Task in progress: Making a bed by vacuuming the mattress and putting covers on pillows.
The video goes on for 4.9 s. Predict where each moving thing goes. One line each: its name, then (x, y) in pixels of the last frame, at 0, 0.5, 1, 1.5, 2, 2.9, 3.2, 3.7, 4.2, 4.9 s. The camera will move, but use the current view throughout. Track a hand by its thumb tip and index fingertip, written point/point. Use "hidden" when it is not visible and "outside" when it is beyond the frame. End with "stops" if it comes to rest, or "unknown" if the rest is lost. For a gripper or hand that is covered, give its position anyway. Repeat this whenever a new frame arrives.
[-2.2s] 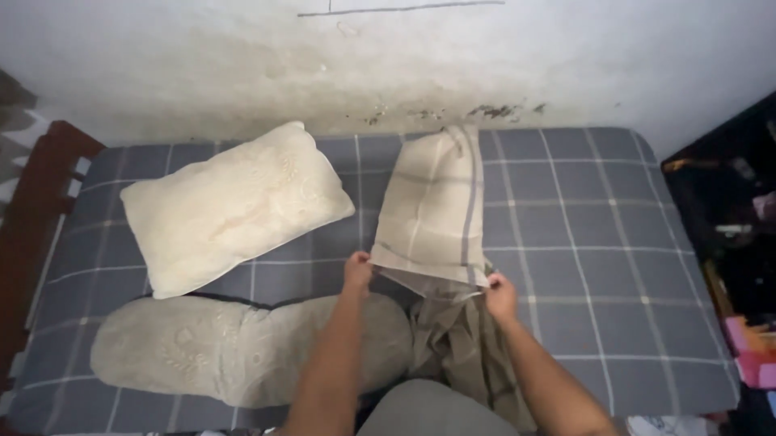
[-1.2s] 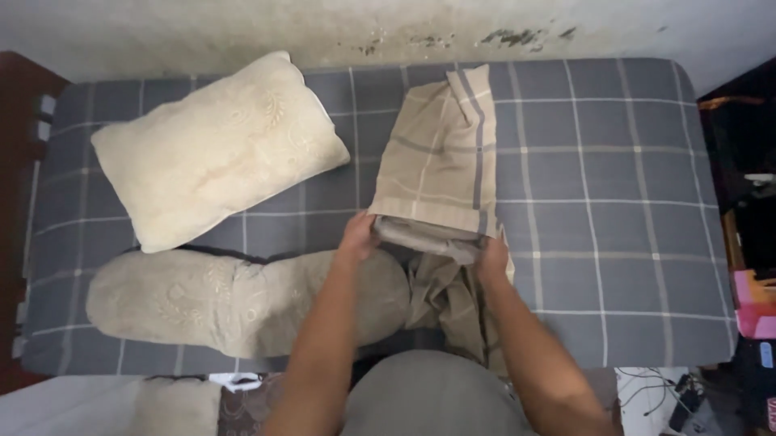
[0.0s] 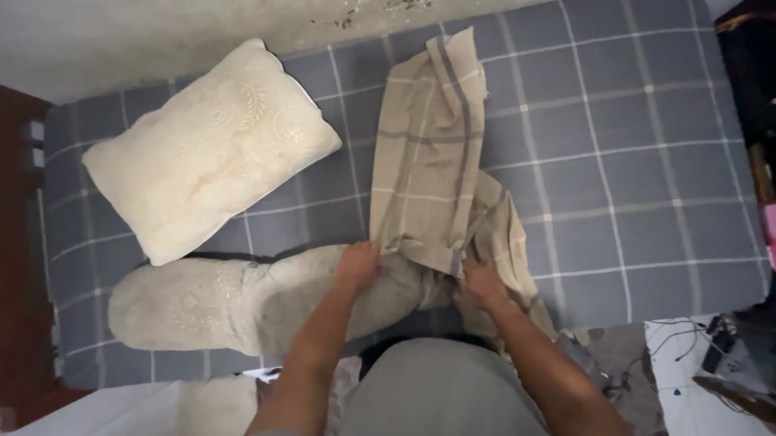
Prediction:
beige plaid pillowcase: (427, 155) (432, 152) (470, 139) (482, 29) (414, 121) (460, 115) (453, 119) (452, 135) (434, 96) (430, 43)
long grey bolster pillow: (267, 304) (272, 287) (347, 246) (414, 218) (417, 235) (422, 241) (424, 242) (423, 245) (413, 240) (387, 220)
left hand: (378, 269)/(375, 251) (380, 234)/(384, 220) (419, 179)/(419, 168) (382, 41)/(356, 31) (358, 148)/(352, 152) (401, 152)/(408, 119) (455, 192)/(441, 140) (435, 200)/(438, 186) (363, 129)/(356, 112) (343, 72)/(308, 97)
right hand: (457, 278)/(458, 264) (459, 269)/(461, 248) (531, 195)/(525, 194) (576, 110)/(588, 92) (429, 183)/(436, 153) (504, 164)/(506, 157) (495, 160)/(501, 150) (515, 148)/(522, 138) (498, 129)/(504, 123) (496, 114)/(520, 76)

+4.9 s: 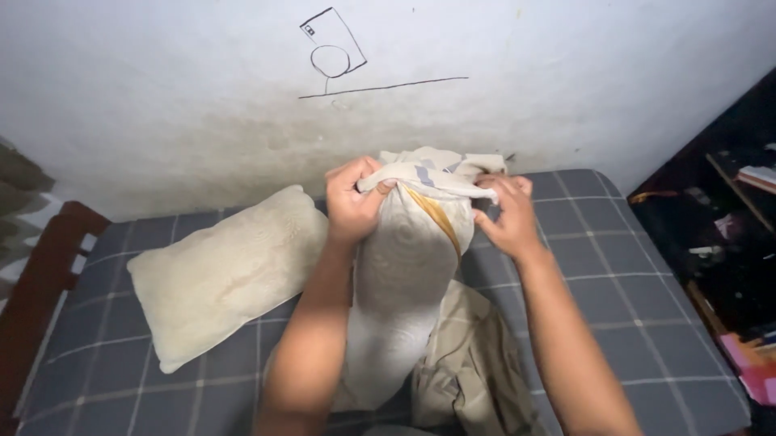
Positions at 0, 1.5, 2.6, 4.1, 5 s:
beige plaid pillowcase: (433, 171) (417, 163) (408, 177) (397, 227) (377, 214)
long grey bolster pillow: (394, 309) (412, 314) (406, 320) (387, 356) (382, 346)
left hand: (393, 177)/(373, 189) (366, 178)/(374, 165) (367, 197)/(367, 207) (357, 242)/(346, 226) (330, 231)/(326, 230)
right hand: (471, 214)/(482, 193) (454, 199)/(460, 192) (439, 212)/(444, 199) (428, 276)/(419, 257) (427, 264)/(424, 240)

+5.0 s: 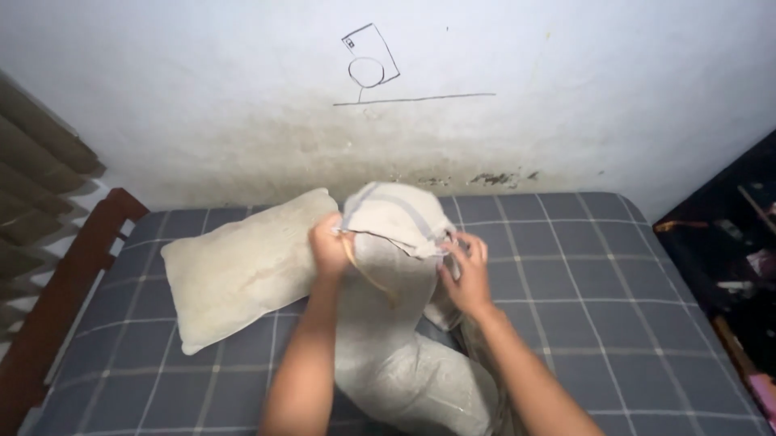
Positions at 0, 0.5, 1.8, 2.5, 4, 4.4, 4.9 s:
beige plaid pillowcase: (395, 217) (359, 59) (419, 230) (411, 258) (425, 243) (463, 225) (455, 268)
long grey bolster pillow: (390, 349) (409, 260) (440, 326) (447, 341) (455, 331) (481, 335) (477, 353)
left hand: (348, 230)/(344, 229) (290, 94)/(294, 81) (377, 261)/(372, 239) (417, 301)/(382, 265) (437, 315)/(412, 273) (454, 300)/(427, 237) (460, 315)/(435, 289)
right hand: (441, 270)/(441, 247) (458, 128)/(461, 80) (468, 248)/(470, 243) (437, 294)/(444, 276) (446, 296)/(463, 267) (455, 278)/(471, 254) (468, 291)/(476, 300)

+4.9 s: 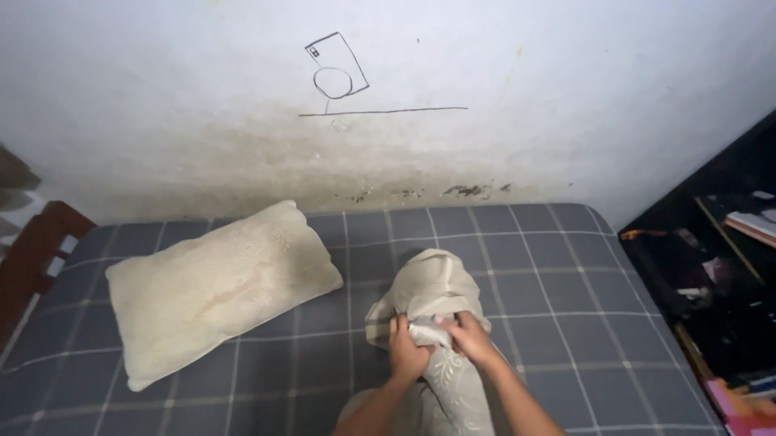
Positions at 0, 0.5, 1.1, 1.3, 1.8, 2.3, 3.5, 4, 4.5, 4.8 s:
beige plaid pillowcase: (432, 294) (458, 286) (401, 231) (409, 207) (410, 272) (417, 271) (420, 276) (422, 254) (413, 247) (412, 248)
long grey bolster pillow: (455, 388) (464, 393) (431, 354) (409, 342) (405, 369) (405, 369) (413, 373) (407, 359) stops
left hand: (436, 347)/(410, 318) (447, 351)/(440, 317) (386, 273)/(385, 258) (371, 251)/(375, 241) (359, 318)/(360, 320) (365, 298)/(358, 294) (368, 316)/(372, 313) (363, 301)/(365, 283) (377, 284)/(378, 266) (372, 279)/(377, 260)
right hand: (445, 320)/(453, 328) (474, 220)/(471, 223) (448, 261)/(446, 244) (458, 243)/(454, 220) (443, 286)/(446, 287) (433, 297)/(435, 291) (465, 307)/(462, 299) (478, 270)/(468, 268) (479, 265)/(465, 251) (467, 287)/(461, 256)

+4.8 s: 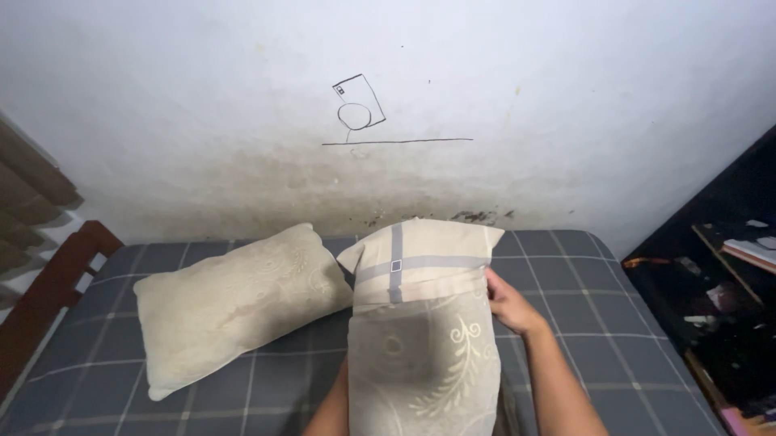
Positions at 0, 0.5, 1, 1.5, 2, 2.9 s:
beige plaid pillowcase: (421, 260) (430, 233) (427, 228) (410, 255) (410, 281) (415, 301)
long grey bolster pillow: (423, 363) (423, 345) (426, 342) (416, 358) (421, 383) (427, 387)
left hand: (384, 288)/(388, 271) (369, 270)/(380, 252) (384, 272)/(382, 260) (353, 302)/(357, 300) (384, 320)/(379, 315) (399, 341)/(388, 322)
right hand: (473, 296)/(466, 269) (467, 257)/(457, 255) (471, 275)/(475, 276) (466, 287)/(464, 280) (444, 318)/(445, 309) (456, 333)/(458, 318)

